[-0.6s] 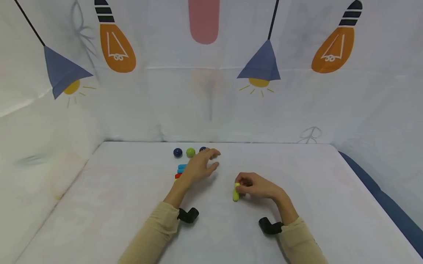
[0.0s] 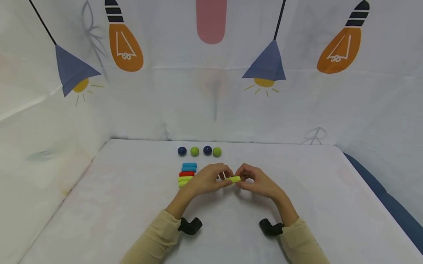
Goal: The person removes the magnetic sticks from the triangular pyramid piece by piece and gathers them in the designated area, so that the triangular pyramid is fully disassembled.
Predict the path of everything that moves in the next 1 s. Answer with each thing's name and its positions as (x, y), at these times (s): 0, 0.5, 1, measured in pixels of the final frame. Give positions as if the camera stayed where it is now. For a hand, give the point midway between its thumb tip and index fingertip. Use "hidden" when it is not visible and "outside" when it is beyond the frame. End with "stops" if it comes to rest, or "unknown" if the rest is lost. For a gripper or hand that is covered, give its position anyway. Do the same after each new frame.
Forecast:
yellow-green magnetic stick: (233, 180) (227, 183) (196, 186)
left hand: (233, 182) (227, 187) (196, 188)
right hand: (238, 183) (236, 188) (235, 191)

